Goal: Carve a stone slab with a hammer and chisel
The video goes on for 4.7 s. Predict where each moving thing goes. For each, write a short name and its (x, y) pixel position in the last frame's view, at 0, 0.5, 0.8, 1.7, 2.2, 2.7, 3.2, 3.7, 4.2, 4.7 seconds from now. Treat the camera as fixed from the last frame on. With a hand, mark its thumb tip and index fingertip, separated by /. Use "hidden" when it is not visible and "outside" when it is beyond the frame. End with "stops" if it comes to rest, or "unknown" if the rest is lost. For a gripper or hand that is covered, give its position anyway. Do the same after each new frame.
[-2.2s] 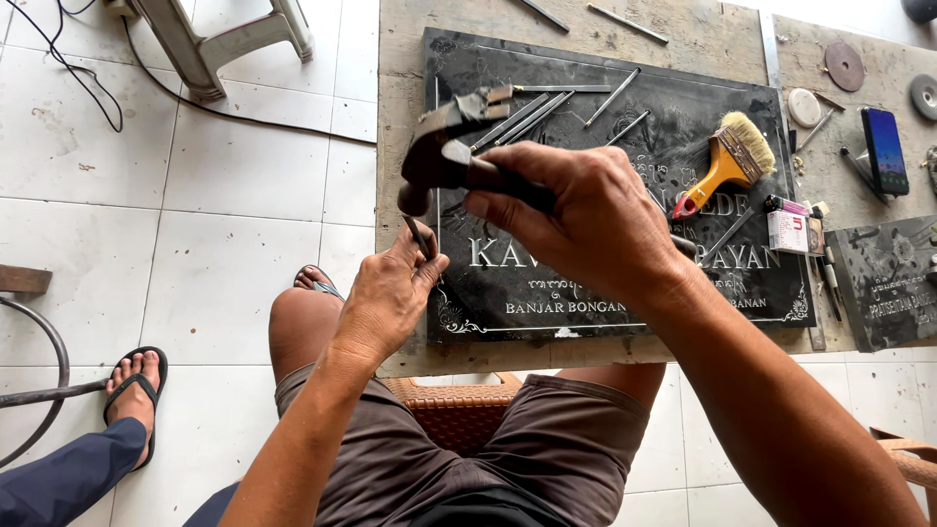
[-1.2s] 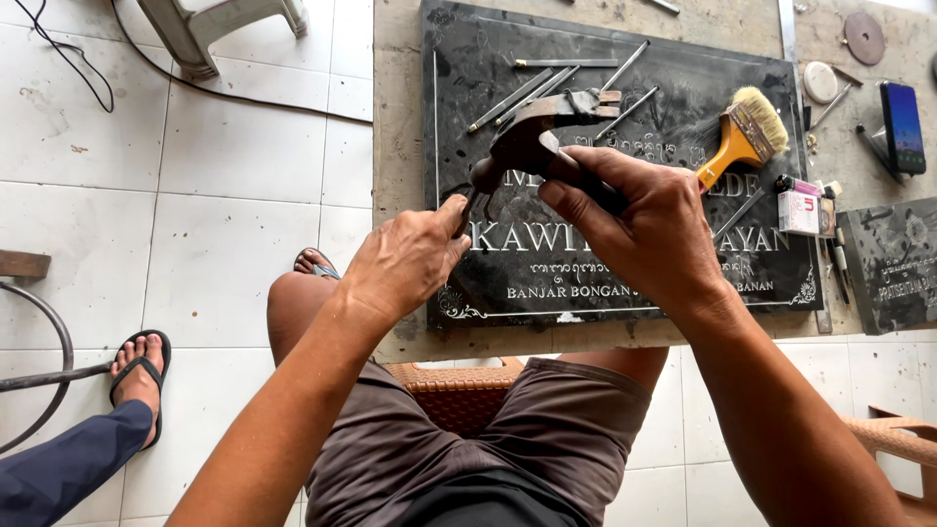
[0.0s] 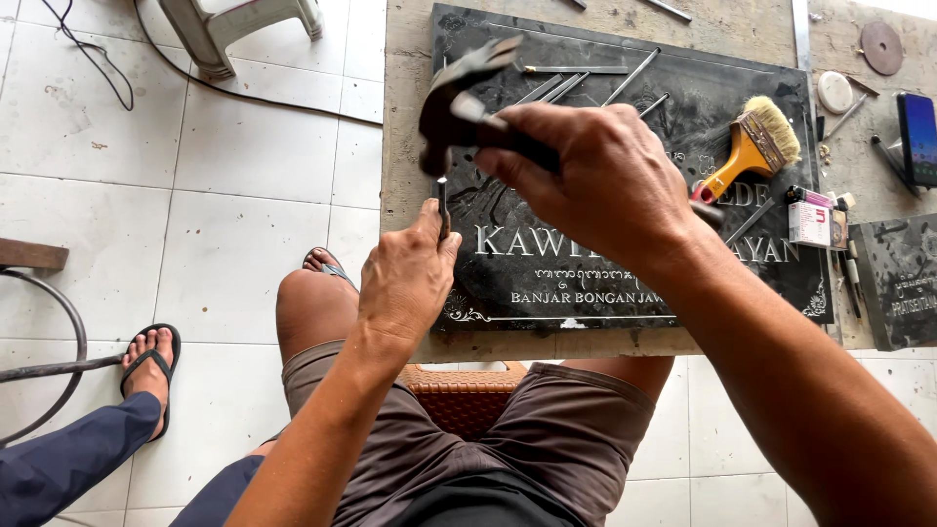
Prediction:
claw hammer with dark handle: (498, 135) (410, 189) (414, 190) (411, 302) (395, 302) (400, 222) (486, 145) (582, 146) (606, 174) (600, 164)
thin steel chisel: (444, 215) (414, 244) (390, 252) hidden hidden (419, 259) (442, 221) (489, 216) (474, 207) (485, 209)
left hand: (456, 238)/(440, 222) (434, 242)/(420, 243) (427, 248)/(412, 255) (424, 300)/(419, 265) (428, 293)/(421, 277) (438, 263)/(432, 245) (460, 251)/(454, 240) (468, 252)/(469, 243) (472, 237)/(470, 222) (476, 239)/(472, 230)
right hand: (483, 159)/(489, 134) (395, 202)/(426, 184) (406, 214)/(424, 181) (427, 321)/(406, 256) (427, 313)/(404, 263) (398, 245)/(401, 187) (476, 168)/(475, 136) (568, 174)/(569, 154) (593, 196)/(595, 180) (583, 190)/(582, 166)

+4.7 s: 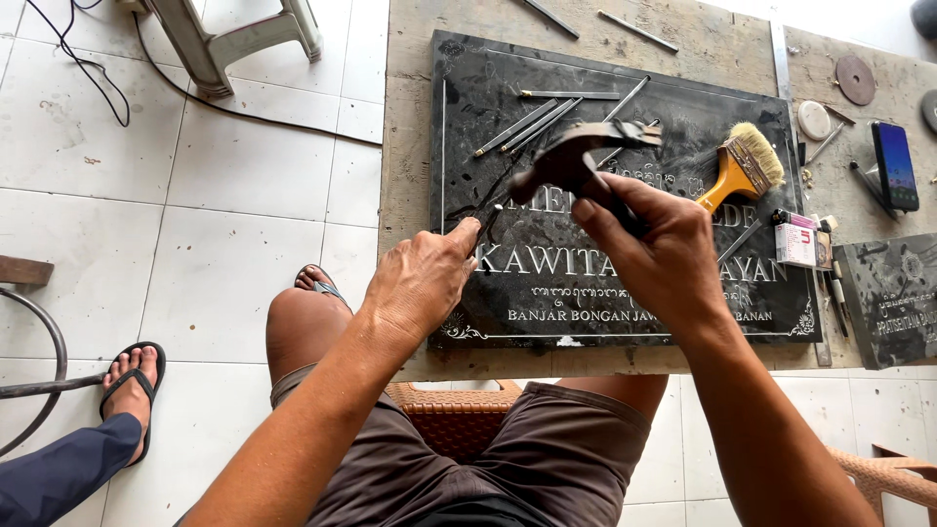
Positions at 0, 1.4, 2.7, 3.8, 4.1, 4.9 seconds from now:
claw hammer with dark handle: (593, 184) (444, 252) (595, 197) (660, 292) (625, 287) (636, 291)
thin steel chisel: (480, 227) (401, 283) (504, 233) (408, 210) (449, 242) (519, 277)
left hand: (471, 256)/(467, 247) (430, 283)/(415, 273) (464, 260)/(480, 261) (445, 240)/(443, 225) (453, 262)/(448, 245) (480, 263)/(504, 269)
right hand: (576, 209)/(575, 186) (437, 281)/(436, 218) (585, 220)/(586, 197) (648, 298)/(642, 290) (617, 296)/(612, 284) (620, 298)/(619, 292)

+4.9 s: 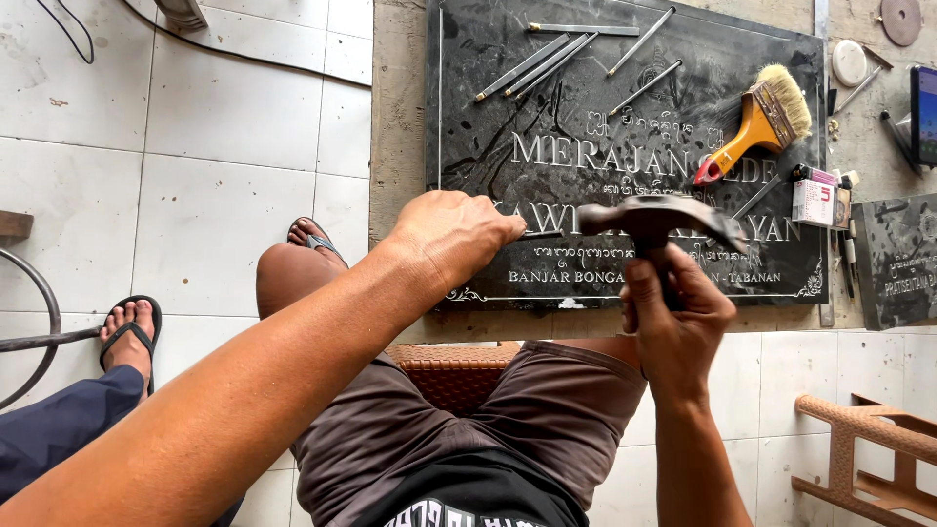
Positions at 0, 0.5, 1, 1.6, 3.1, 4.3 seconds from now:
claw hammer with dark handle: (653, 255) (662, 248) (676, 269) (634, 284) (533, 78) (640, 192)
thin steel chisel: (524, 237) (529, 230) (448, 250) (445, 250) (455, 160) (507, 194)
left hand: (483, 223)/(509, 228) (546, 228)/(551, 215) (545, 257)/(526, 269) (540, 252)/(520, 263) (458, 163)/(468, 181) (474, 235)/(476, 215)
right hand: (635, 262)/(634, 256) (652, 253)/(642, 251) (670, 272)/(660, 265) (623, 284)/(615, 299) (515, 116)/(518, 98) (623, 204)/(624, 189)

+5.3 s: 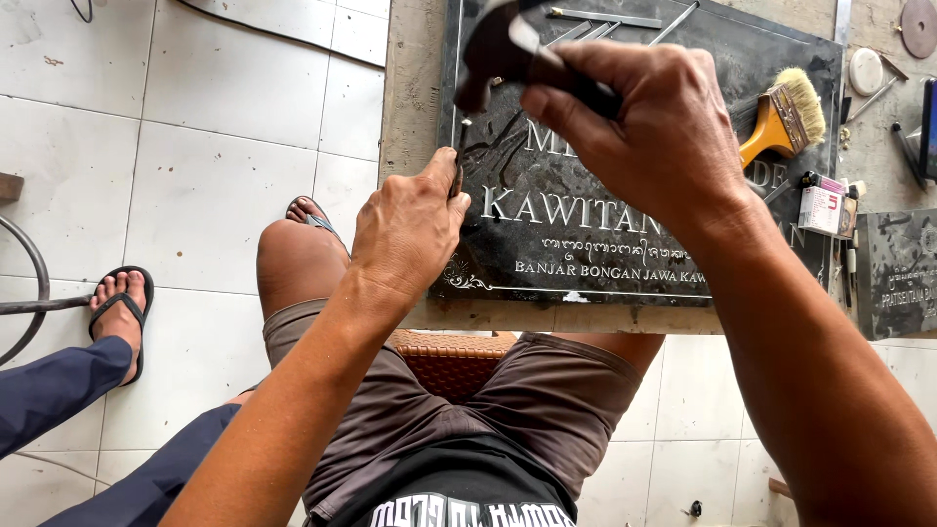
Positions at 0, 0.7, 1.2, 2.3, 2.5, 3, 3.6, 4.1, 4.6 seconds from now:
claw hammer with dark handle: (549, 70) (442, 73) (485, 62) (524, 67) (503, 80) (408, 132) (368, 191) (373, 147) (426, 108)
thin steel chisel: (458, 161) (418, 176) (417, 160) (457, 162) (444, 172) (408, 206) (406, 224) (403, 211) (418, 195)
left hand: (466, 202)/(447, 183) (443, 198)/(425, 192) (453, 187)/(430, 170) (465, 208)/(452, 194) (459, 210)/(446, 195) (442, 222)/(421, 221) (435, 231)/(421, 225) (440, 228)/(423, 221) (448, 224)/(434, 215)
right hand: (534, 95)/(536, 81) (428, 103)/(438, 75) (469, 92)/(480, 77) (497, 87)/(505, 59) (480, 99)/(487, 62) (402, 166)/(402, 100) (354, 210)/(372, 156) (365, 181)/(380, 128) (409, 134)/(420, 93)

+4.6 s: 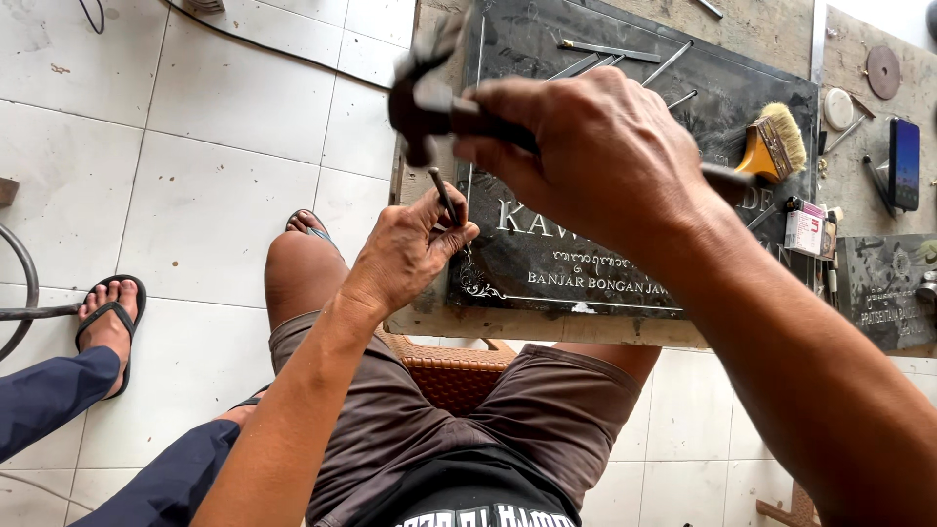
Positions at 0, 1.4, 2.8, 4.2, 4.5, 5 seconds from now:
claw hammer with dark handle: (476, 119) (531, 75) (618, 126) (562, 94) (570, 110) (631, 126)
thin steel chisel: (447, 202) (465, 180) (518, 182) (471, 186) (487, 190) (521, 191)
left hand: (473, 231)/(461, 221) (481, 204)/(457, 181) (506, 227)/(491, 206) (492, 225)/(481, 212) (498, 229)/(491, 215) (507, 237)/(498, 220)
right hand: (462, 140)/(469, 106) (516, 115)/(518, 96) (608, 141)/(603, 132) (543, 126)/(544, 108) (553, 127)/(553, 118) (611, 150)/(608, 130)

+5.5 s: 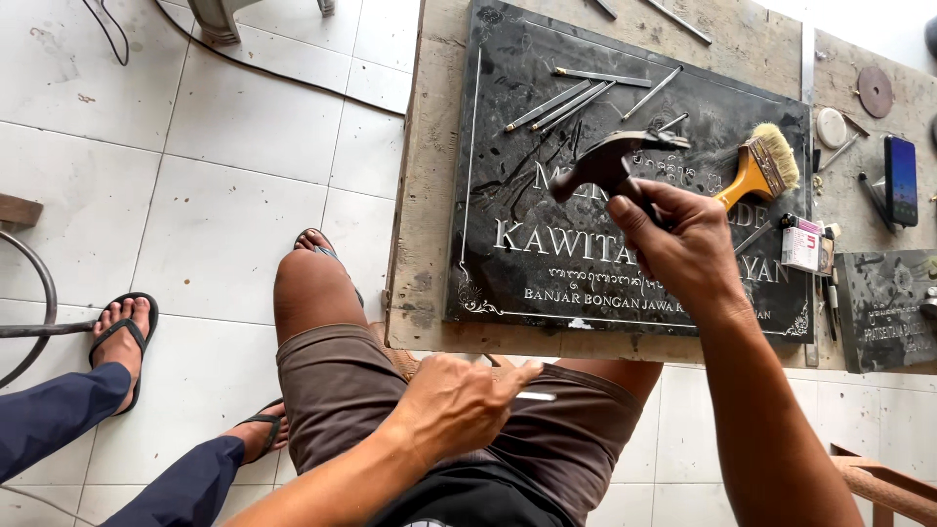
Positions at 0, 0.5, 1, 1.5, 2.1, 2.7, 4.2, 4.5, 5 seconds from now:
claw hammer with dark handle: (627, 187) (618, 216) (539, 247) (450, 283) (435, 229) (501, 119) (584, 238) (641, 291) (658, 291)
thin steel chisel: (515, 395) (381, 205) (427, 243) hidden hidden (458, 200) (486, 217) (536, 238) (537, 253)
left hand: (495, 362)/(519, 331) (402, 215)/(404, 204) (454, 255)/(444, 241) (453, 269)/(441, 264) (445, 257)/(442, 244) (476, 234)/(467, 227) (478, 244)/(479, 230) (495, 250)/(519, 232) (502, 241)/(518, 252)
right hand: (614, 204)/(611, 191) (605, 232)/(605, 210) (538, 274)/(548, 249) (459, 310)/(439, 242) (439, 243)/(439, 192) (486, 135)/(490, 115) (580, 234)/(568, 232) (626, 293)/(625, 280) (648, 294)/(639, 291)

